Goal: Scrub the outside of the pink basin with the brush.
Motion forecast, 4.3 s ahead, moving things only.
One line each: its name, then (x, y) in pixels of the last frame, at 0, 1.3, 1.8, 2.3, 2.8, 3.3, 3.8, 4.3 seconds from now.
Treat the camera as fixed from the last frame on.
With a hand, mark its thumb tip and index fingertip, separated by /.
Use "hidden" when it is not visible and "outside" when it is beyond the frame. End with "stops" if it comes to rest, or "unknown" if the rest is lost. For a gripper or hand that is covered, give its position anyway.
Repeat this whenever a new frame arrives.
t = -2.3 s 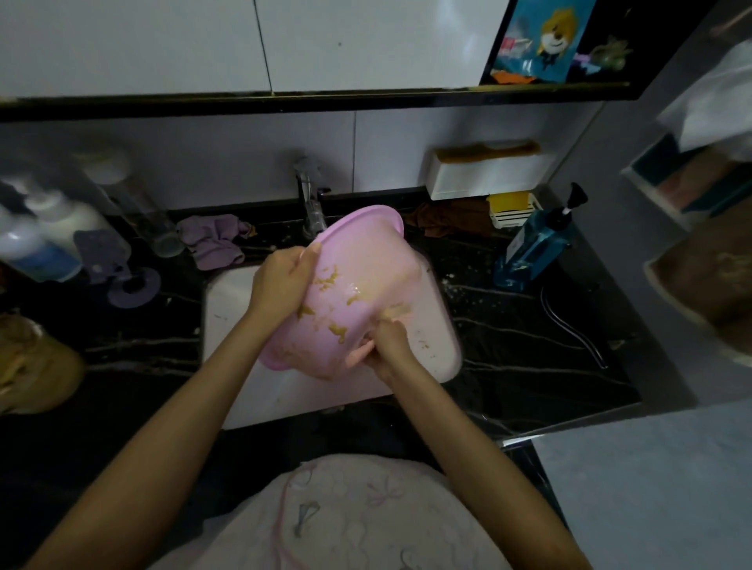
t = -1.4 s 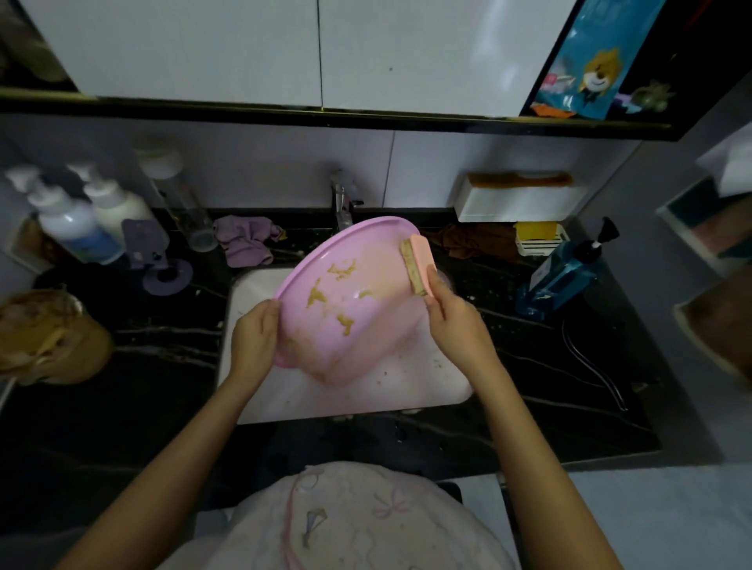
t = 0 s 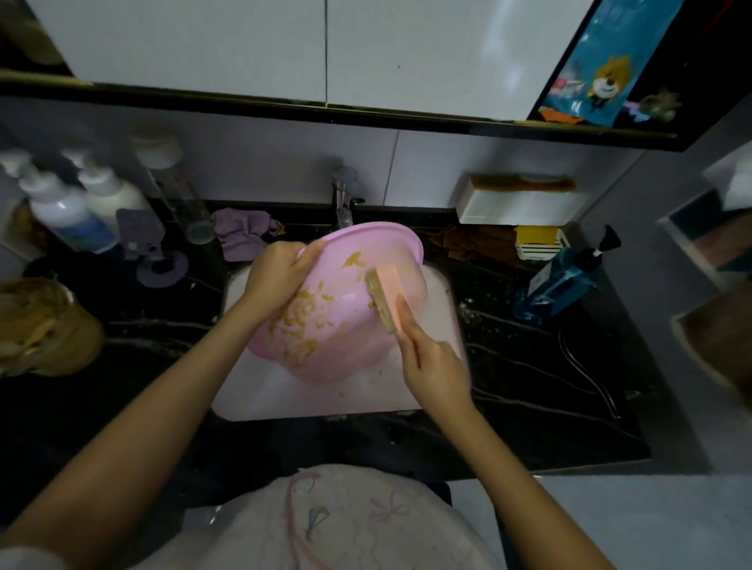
pink plastic basin: (338, 301) (343, 300) (353, 303) (356, 306) (366, 317) (366, 315) (377, 306) (347, 305)
pink scrub brush: (401, 323) (406, 329) (394, 315) (437, 286) (400, 314) (401, 302) (413, 311) (434, 306)
left hand: (321, 239)/(293, 269) (322, 248)/(297, 282) (341, 246)/(317, 281) (344, 250)/(320, 286) (357, 259)/(340, 297) (346, 252)/(341, 294) (319, 301)/(322, 303) (280, 287)/(290, 302)
right hand: (404, 332)/(406, 292) (402, 320)/(415, 292) (392, 313)/(384, 273) (429, 272)/(436, 246) (393, 305)/(414, 269) (396, 293)/(408, 270) (401, 308)/(416, 261) (422, 295)/(424, 264)

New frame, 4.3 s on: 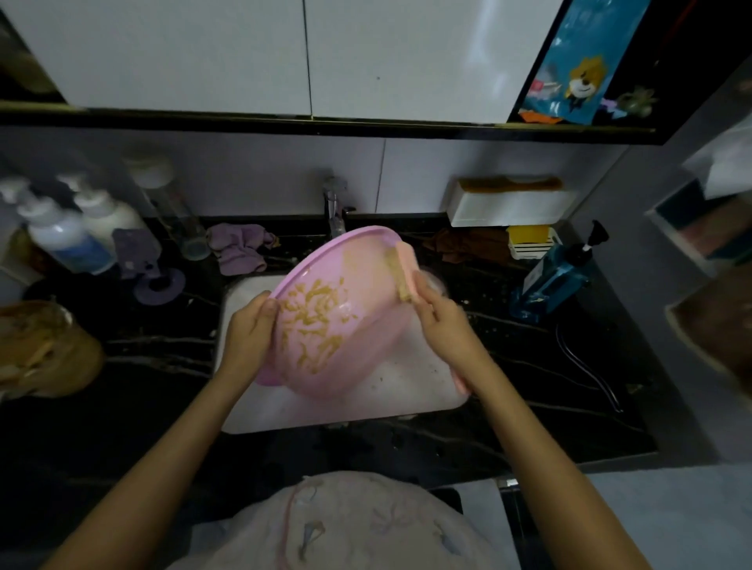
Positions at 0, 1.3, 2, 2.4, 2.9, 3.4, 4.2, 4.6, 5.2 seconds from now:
pink scrub brush: (427, 308) (432, 311) (380, 348) (383, 340) (398, 335) (361, 357) (401, 344) (413, 306) (429, 288)
left hand: (273, 297)/(285, 311) (315, 258)/(306, 286) (310, 254)/(304, 285) (306, 255)/(293, 284) (308, 255)/(294, 287) (288, 257)/(285, 287) (322, 265)/(314, 296) (324, 298)/(310, 294) (302, 281)/(300, 306)
right hand: (414, 297)/(415, 267) (428, 304)/(432, 275) (379, 358)/(380, 317) (380, 345)/(395, 307) (402, 327)/(422, 310) (364, 335)/(387, 308) (404, 327)/(405, 316) (413, 313)/(414, 269) (424, 280)/(426, 260)

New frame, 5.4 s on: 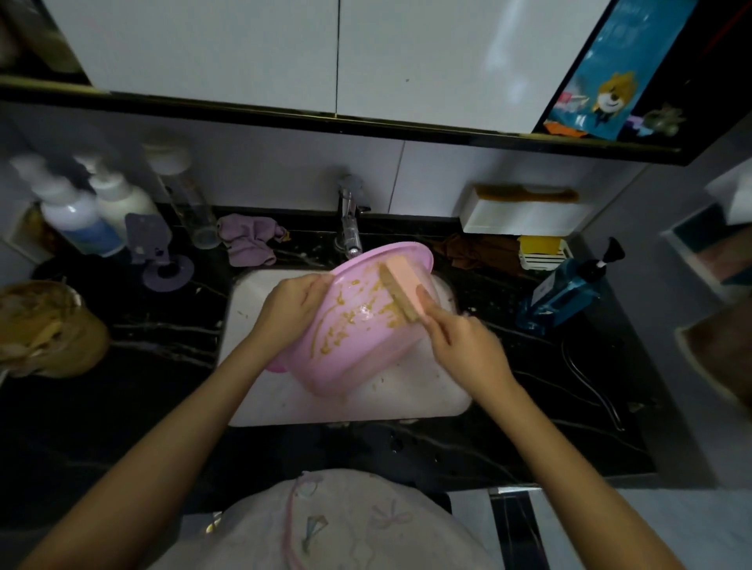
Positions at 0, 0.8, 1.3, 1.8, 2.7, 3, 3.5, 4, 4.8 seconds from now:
pink scrub brush: (425, 315) (452, 292) (451, 297) (402, 317) (434, 328) (421, 315) (406, 309) (408, 313) (387, 356)
left hand: (326, 273)/(315, 303) (323, 276)/(307, 306) (329, 281)/(312, 314) (318, 271)/(304, 306) (330, 274)/(315, 311) (333, 276)/(316, 311) (310, 279)/(313, 299) (325, 283)/(319, 305) (334, 262)/(319, 293)
right hand: (428, 314)/(422, 287) (449, 287)/(442, 262) (448, 286)/(448, 267) (400, 318)/(402, 282) (435, 321)/(445, 303) (419, 314)/(437, 284) (401, 311)/(416, 267) (400, 312)/(404, 278) (385, 371)/(383, 326)

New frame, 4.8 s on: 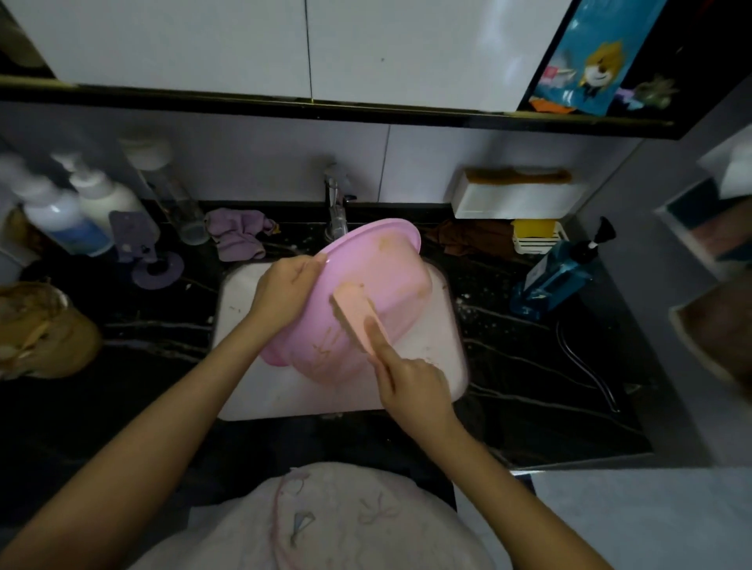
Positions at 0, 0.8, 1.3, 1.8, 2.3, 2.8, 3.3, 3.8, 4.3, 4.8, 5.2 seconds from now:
pink plastic basin: (350, 300) (348, 304) (356, 303) (350, 301) (344, 308) (338, 312) (334, 307) (333, 303) (343, 300) (346, 301) (334, 309)
pink scrub brush: (376, 344) (415, 330) (379, 359) (422, 324) (433, 313) (435, 286) (405, 296) (380, 308) (414, 294) (413, 286) (373, 321)
left hand: (319, 252)/(307, 284) (320, 258)/(307, 289) (321, 258)/(311, 291) (320, 258)/(315, 286) (281, 303)/(277, 318) (301, 271)/(290, 293) (298, 270)/(291, 291) (297, 259)/(285, 289) (322, 251)/(309, 277) (280, 320)/(272, 334) (306, 262)/(297, 287)
right hand: (374, 359)/(372, 315) (415, 315)/(412, 301) (385, 334)/(386, 311) (423, 305)/(404, 309) (428, 301)/(414, 286) (428, 278)/(426, 258) (393, 281)/(386, 261) (382, 319)/(381, 273) (412, 293)/(419, 255) (412, 284)/(414, 247) (377, 329)/(366, 288)

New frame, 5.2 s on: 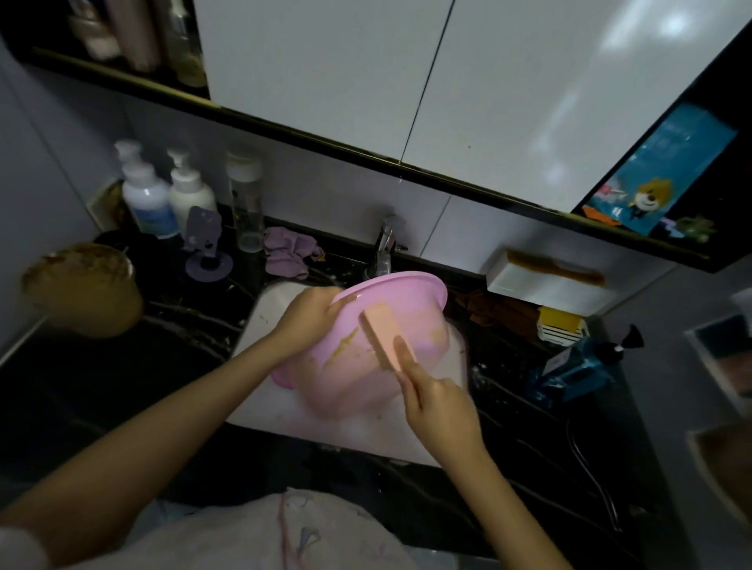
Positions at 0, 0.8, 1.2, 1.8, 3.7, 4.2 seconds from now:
pink plastic basin: (364, 343) (368, 337) (368, 338) (365, 339) (392, 357) (383, 347)
pink scrub brush: (401, 363) (449, 363) (431, 376) (436, 354) (403, 371) (397, 372)
left hand: (352, 294)/(337, 314) (357, 279)/(336, 300) (355, 281)/(334, 303) (355, 286)/(336, 306) (381, 324)/(369, 337) (366, 305)/(360, 319)
right hand: (402, 372)/(402, 331) (447, 357)/(454, 334) (432, 371)/(453, 350) (433, 351)/(452, 319) (406, 355)/(422, 335) (396, 384)/(418, 333)

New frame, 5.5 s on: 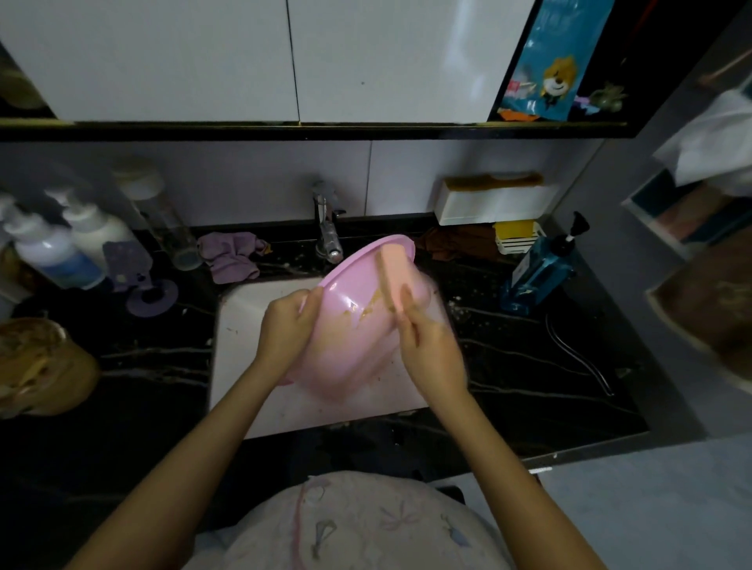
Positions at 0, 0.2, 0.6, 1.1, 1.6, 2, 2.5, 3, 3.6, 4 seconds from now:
pink plastic basin: (355, 319) (343, 312) (350, 312) (344, 309) (342, 304) (340, 298) (330, 295) (327, 294) (344, 293) (344, 301)
pink scrub brush: (408, 309) (414, 314) (429, 303) (375, 320) (352, 341) (330, 377) (367, 334) (335, 362) (383, 336) (364, 327)
left hand: (318, 287)/(300, 319) (309, 276)/(289, 307) (319, 272)/(305, 305) (308, 264)/(291, 298) (304, 261)/(286, 288) (292, 257)/(281, 285) (275, 259)/(262, 289) (271, 256)/(264, 286) (290, 260)/(279, 292) (284, 260)/(280, 292)
right hand: (399, 313)/(403, 281) (414, 320)/(408, 293) (426, 305)/(430, 273) (371, 327)/(379, 288) (347, 341)/(368, 304) (332, 363)/(360, 339) (360, 332)/(396, 320) (327, 350)/(342, 345) (372, 334)/(380, 329) (345, 322)/(388, 306)

